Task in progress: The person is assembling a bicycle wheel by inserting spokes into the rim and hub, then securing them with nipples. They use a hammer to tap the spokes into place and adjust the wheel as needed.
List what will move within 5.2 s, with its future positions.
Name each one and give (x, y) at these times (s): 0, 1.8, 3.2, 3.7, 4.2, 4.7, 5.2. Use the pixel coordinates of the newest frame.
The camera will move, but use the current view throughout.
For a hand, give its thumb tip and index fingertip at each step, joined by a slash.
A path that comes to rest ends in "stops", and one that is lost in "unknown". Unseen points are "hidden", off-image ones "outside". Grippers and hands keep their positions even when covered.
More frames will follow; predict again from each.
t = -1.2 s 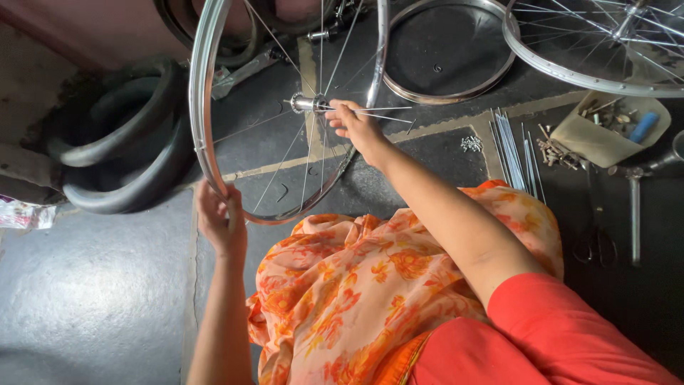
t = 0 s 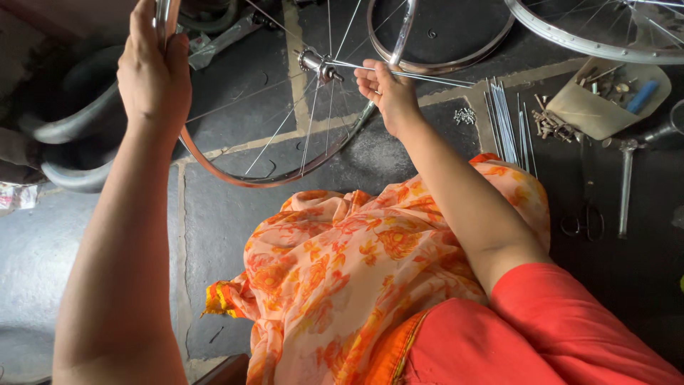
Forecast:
partly spoked silver bicycle wheel: (299, 59) hidden hidden hidden hidden (295, 98) (310, 104)
right hand: (381, 63)/(366, 65) (397, 207)/(409, 202) (355, 223)/(346, 208) (350, 219)/(346, 207) (355, 223)/(354, 216) (395, 198)/(392, 193) (342, 195)/(339, 163)

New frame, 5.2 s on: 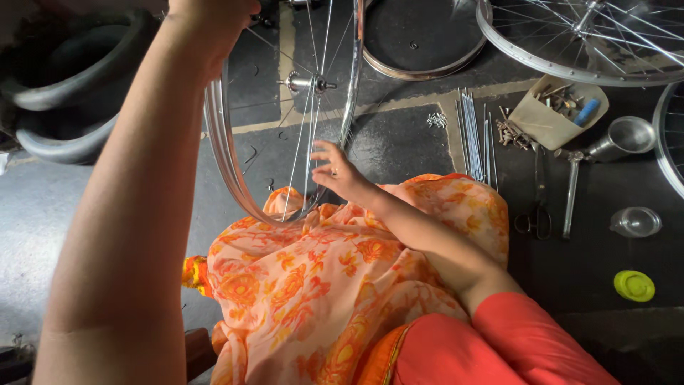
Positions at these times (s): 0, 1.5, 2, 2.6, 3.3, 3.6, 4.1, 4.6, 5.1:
partly spoked silver bicycle wheel: (291, 82) (302, 74) (293, 69) (303, 70) (312, 66) (313, 64) (324, 65) (299, 73) (289, 74)
left hand: (251, 40)/(244, 20) (247, 20)/(251, 13) (249, 11)/outside (278, 7)/(269, 21) outside outside outside (277, 47)/outside (286, 141)/(250, 94)
right hand: (316, 178)/(316, 149) (337, 146)/(326, 133) (323, 117)/(318, 113) (360, 65)/(368, 66) (342, 72)/(335, 54) (328, 63)/(308, 28) (326, 51)/(336, 58) (318, 48)/(311, 46) (300, 95)/(300, 89)

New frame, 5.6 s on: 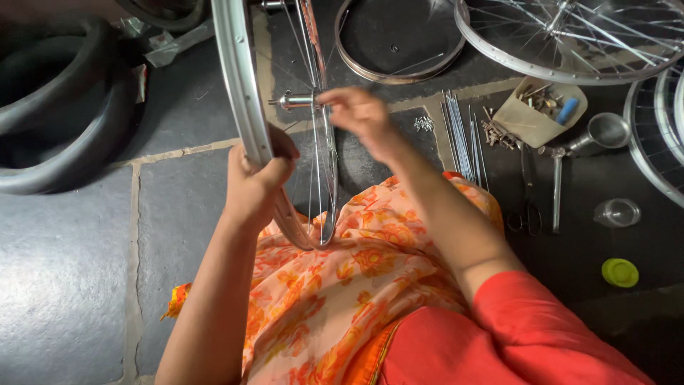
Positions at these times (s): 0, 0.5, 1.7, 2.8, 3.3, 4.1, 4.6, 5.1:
partly spoked silver bicycle wheel: (286, 101) (279, 80) (294, 98) (331, 117) (327, 116) (321, 117) stops
small silver spoke nipple: hidden hidden hidden hidden hidden hidden (391, 186) (366, 183)
left hand: (288, 166)/(292, 157) (281, 171)/(287, 163) (310, 162)/(314, 156) (358, 158)/(364, 164) (359, 165)/(365, 164) (351, 167)/(356, 167) (357, 163)/(363, 164) (353, 164)/(362, 163)
right hand: (339, 112)/(333, 103) (426, 130)/(425, 127) (345, 241)/(347, 237) (360, 267)/(358, 261) (364, 265)/(361, 261) (369, 267)/(369, 263) (401, 191)/(398, 179) (376, 183)/(374, 179)

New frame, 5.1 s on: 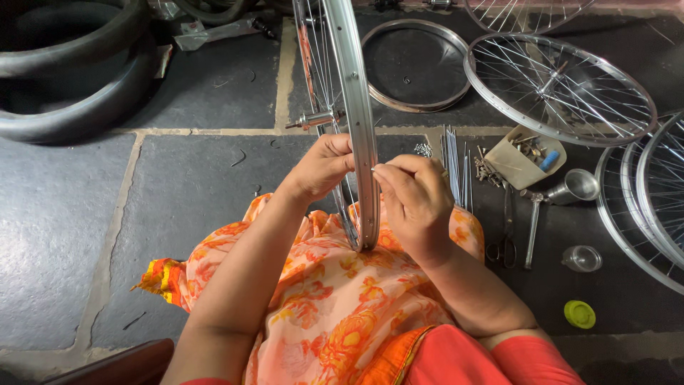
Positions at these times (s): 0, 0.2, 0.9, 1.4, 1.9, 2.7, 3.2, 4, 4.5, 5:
partly spoked silver bicycle wheel: (340, 115) (339, 115) (330, 117) (334, 117) (337, 115) (334, 116) (335, 115) (337, 112) (287, 100) (307, 104)
small silver spoke nipple: (373, 169) (368, 166) (359, 165) (359, 163) hidden hidden hidden hidden hidden hidden
left hand: (360, 159)/(367, 160) (360, 159)/(368, 159) (356, 159)/(362, 159) (355, 159)/(364, 158) (358, 159)/(368, 159) (351, 159)/(354, 157) (358, 162)/(370, 165) (358, 158)/(373, 148) (266, 173)/(264, 126) (230, 176)/(240, 133)
right hand: (381, 172)/(382, 166) (377, 173)/(372, 163) (363, 168)/(364, 160) (365, 172)/(361, 160) (372, 209)/(392, 182) (365, 223)/(377, 194) (366, 221)/(375, 193) (367, 217)/(377, 191) (320, 206)/(323, 176) (327, 143)/(330, 141)

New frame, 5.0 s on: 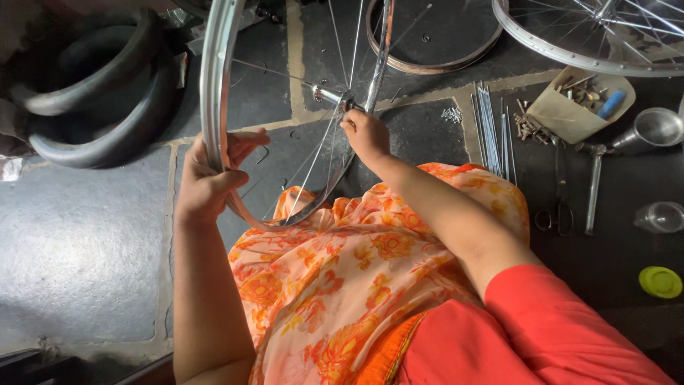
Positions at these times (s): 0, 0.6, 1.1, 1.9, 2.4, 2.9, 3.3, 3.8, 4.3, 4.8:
partly spoked silver bicycle wheel: (305, 94) (305, 82) (303, 76) (313, 87) (336, 86) (313, 78) (294, 86) (291, 82) (284, 54) (285, 55)
left hand: (240, 183)/(241, 139) (248, 163)/(244, 126) (245, 150)/(241, 110) (274, 179)/(272, 140) (292, 192)/(298, 157) (295, 188)/(290, 162) (299, 153)/(285, 109) (277, 154)/(280, 111) (273, 161)/(274, 124) (271, 165)/(273, 127)
right hand: (343, 125)/(346, 122) (342, 118)/(349, 117) (347, 166)/(339, 163) (304, 97)/(284, 76) (327, 70)/(349, 72) (318, 73)/(314, 63) (302, 105)/(293, 97) (461, 97)/(456, 92) (442, 113)/(445, 113) (446, 117)/(445, 119)

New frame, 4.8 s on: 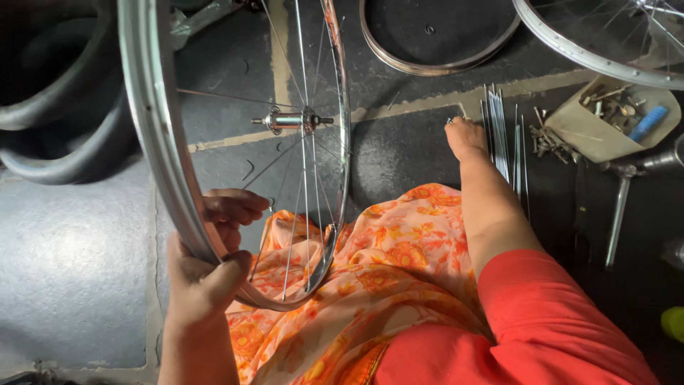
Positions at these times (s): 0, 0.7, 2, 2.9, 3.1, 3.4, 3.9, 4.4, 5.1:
partly spoked silver bicycle wheel: (251, 121) (253, 122) (312, 153) (318, 156) (314, 159) (309, 156) (310, 159) (317, 162) (319, 164)
small silver spoke nipple: hidden hidden hidden (400, 240) (355, 244) (339, 238) (347, 240) (353, 238) (354, 243)
left hand: (241, 260)/(241, 216) (245, 254)/(234, 227) (360, 210)/(371, 209) (358, 198)/(368, 194) (357, 196)/(366, 189) (354, 193)/(364, 182) (350, 192)/(363, 187) (359, 192)/(368, 186) (362, 194)/(370, 189)
right hand: (452, 126)/(452, 126) (405, 125)/(399, 131) (367, 308)/(366, 300) (410, 244)/(407, 239) (371, 243)/(361, 246) (355, 243)/(345, 243) (359, 242)/(348, 244) (369, 241)/(354, 244) (368, 245)/(354, 247)

